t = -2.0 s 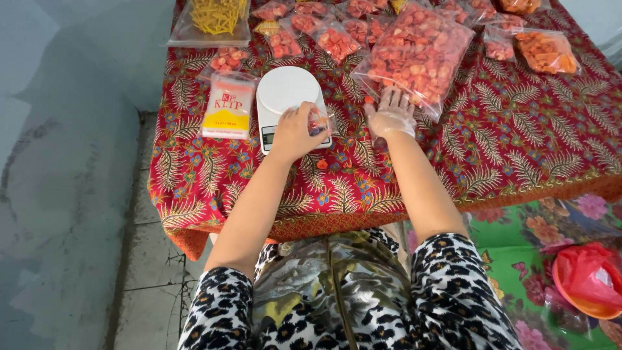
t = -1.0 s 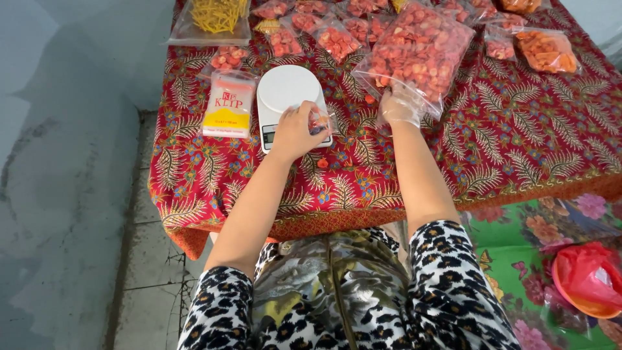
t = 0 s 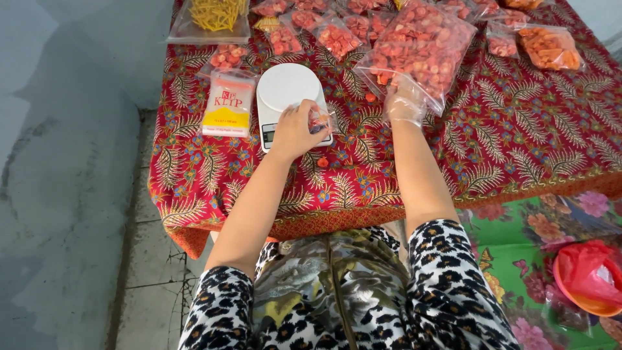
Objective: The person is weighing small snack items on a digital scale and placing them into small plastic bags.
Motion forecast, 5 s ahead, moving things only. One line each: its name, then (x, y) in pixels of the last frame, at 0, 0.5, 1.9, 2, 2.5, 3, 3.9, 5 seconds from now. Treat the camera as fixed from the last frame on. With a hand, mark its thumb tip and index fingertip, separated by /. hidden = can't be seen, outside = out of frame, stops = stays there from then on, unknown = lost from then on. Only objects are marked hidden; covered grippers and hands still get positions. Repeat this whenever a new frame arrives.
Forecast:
handful of red snack pieces: hidden hidden (382, 89) (374, 94) (331, 118) hidden hidden hidden
right hand: (391, 88)/(392, 89) (383, 87)/(389, 84) (384, 92)/(386, 84) (377, 93)/(377, 86) (337, 117)/(332, 111) (340, 104)/(339, 92) (357, 104)/(370, 86) (374, 87)/(378, 82)

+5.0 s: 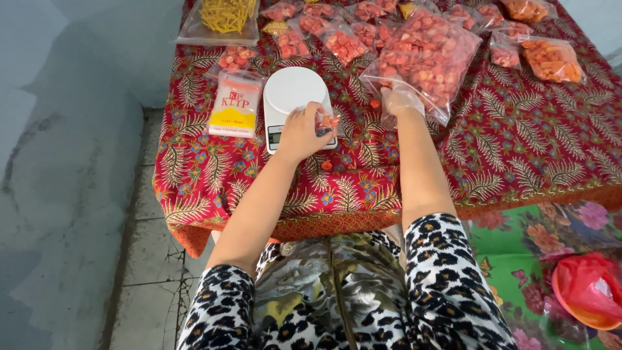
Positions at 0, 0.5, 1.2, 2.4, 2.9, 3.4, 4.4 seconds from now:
small clear zip bag of red snacks: (328, 122) (328, 121) (327, 121) (335, 125) (328, 119) (319, 116) (312, 93)
handful of red snack pieces: hidden hidden hidden (350, 123) (346, 106) hidden hidden
left hand: (332, 136)/(321, 113) (332, 135)/(320, 112) (332, 136)/(319, 113) (339, 143)/(331, 117) (334, 134)/(320, 112) (328, 123)/(306, 109) (316, 107)/(315, 106)
right hand: (378, 92)/(382, 87) (383, 81)/(389, 79) (394, 82)/(398, 76) (359, 119)/(355, 117) (344, 115)/(346, 102) (333, 121)/(331, 112) (338, 113)/(336, 98)

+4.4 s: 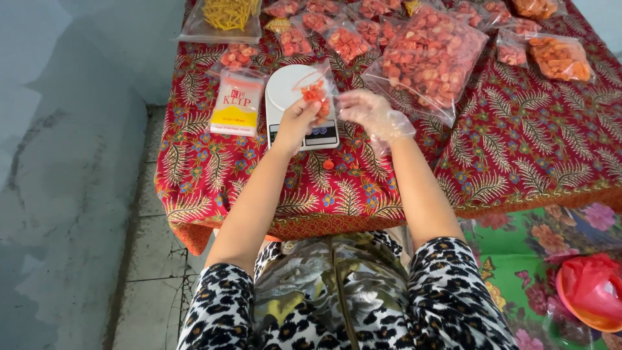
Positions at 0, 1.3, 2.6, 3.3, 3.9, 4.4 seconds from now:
small clear zip bag of red snacks: (315, 91) (333, 100) (331, 93) (312, 80) stops
left hand: (319, 105)/(319, 104) (329, 116)/(329, 99) (317, 105)/(321, 97) (314, 101)/(306, 80) (310, 102)/(301, 85) (311, 104)/(306, 86)
right hand: (341, 111)/(340, 96) (338, 110)/(340, 99) (342, 100)/(346, 97) (348, 120)/(367, 97) (385, 94)/(399, 77) (386, 95)/(389, 90)

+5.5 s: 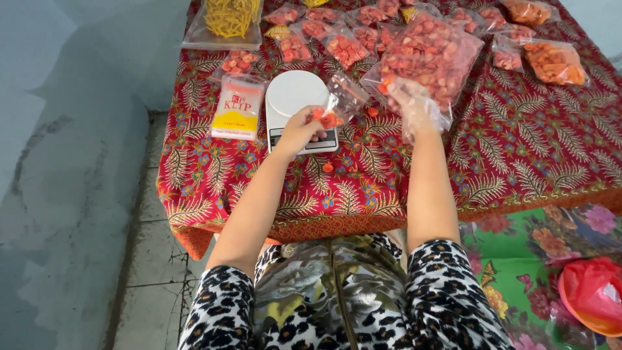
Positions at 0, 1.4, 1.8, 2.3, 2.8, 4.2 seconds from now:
small clear zip bag of red snacks: (337, 105) (305, 89) (305, 90) (309, 92) (310, 93) (341, 115)
handful of red snack pieces: hidden hidden hidden hidden (402, 91) (386, 91)
left hand: (322, 123)/(324, 110) (309, 116)/(303, 95) (308, 117)/(302, 96) (310, 118)/(305, 98) (311, 119)/(306, 98) (326, 135)/(329, 117)
right hand: (387, 84)/(394, 77) (386, 109)/(393, 95) (386, 103)/(390, 96) (384, 100)/(390, 96) (390, 96)/(391, 95) (382, 86)/(379, 79)

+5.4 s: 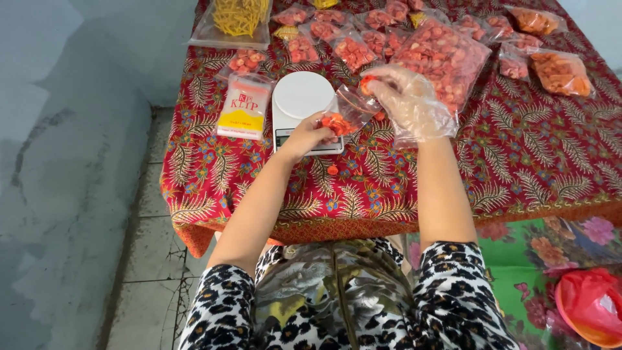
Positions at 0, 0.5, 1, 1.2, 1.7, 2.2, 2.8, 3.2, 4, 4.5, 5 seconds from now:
small clear zip bag of red snacks: (346, 115) (343, 115) (343, 113) (342, 113) (334, 101) (320, 96) (323, 96) (324, 106) (319, 104) (317, 95) (311, 92)
handful of red snack pieces: (368, 85) (360, 94) (356, 92) (356, 91) hidden hidden hidden hidden hidden hidden hidden
left hand: (332, 134)/(337, 117) (332, 133)/(335, 116) (334, 132)/(336, 118) (335, 133)/(338, 118) (331, 124)/(332, 111) (320, 105)/(322, 107) (331, 119)/(324, 112) (331, 116)/(325, 109) (330, 116)/(325, 101) (323, 112)/(317, 105) (325, 111)/(314, 99)
right hand: (372, 85)/(368, 75) (372, 91)/(366, 85) (362, 104)/(365, 94) (361, 104)/(364, 93) (373, 81)/(371, 69) (347, 110)/(347, 106) (343, 104)/(343, 97) (345, 113)/(340, 105) (341, 113)/(337, 104) (345, 112)/(343, 106) (374, 109)/(392, 99)

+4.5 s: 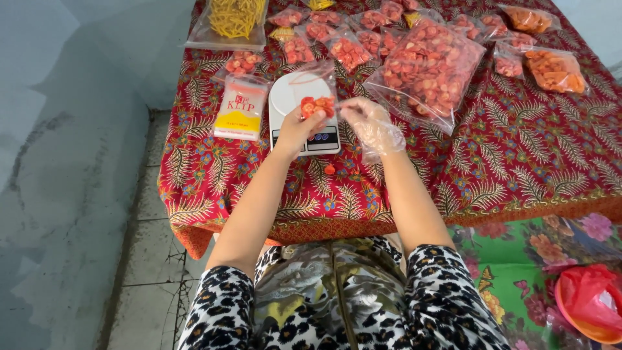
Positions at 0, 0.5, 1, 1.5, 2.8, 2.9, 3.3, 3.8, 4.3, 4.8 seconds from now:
small clear zip bag of red snacks: (315, 97) (309, 95) (309, 99) (310, 101) (315, 105) (315, 105) (315, 106) (316, 107) (330, 120) (337, 130)
handful of red snack pieces: hidden hidden hidden hidden hidden hidden hidden hidden (379, 102) (359, 99)
left hand: (321, 114)/(315, 107) (323, 113)/(312, 101) (315, 105)/(314, 94) (316, 108)/(317, 98) (318, 111)/(320, 105) (319, 111)/(321, 105) (320, 112)/(322, 106) (321, 113)/(322, 107) (337, 133)/(335, 117) (339, 145)/(341, 126)
right hand: (343, 114)/(341, 108) (372, 110)/(390, 100) (388, 96)/(396, 95) (404, 89)/(399, 95) (383, 98)/(380, 88) (383, 97)/(381, 89) (381, 96)/(386, 94) (384, 89)/(385, 85) (377, 99)/(373, 91) (358, 100)/(356, 84)

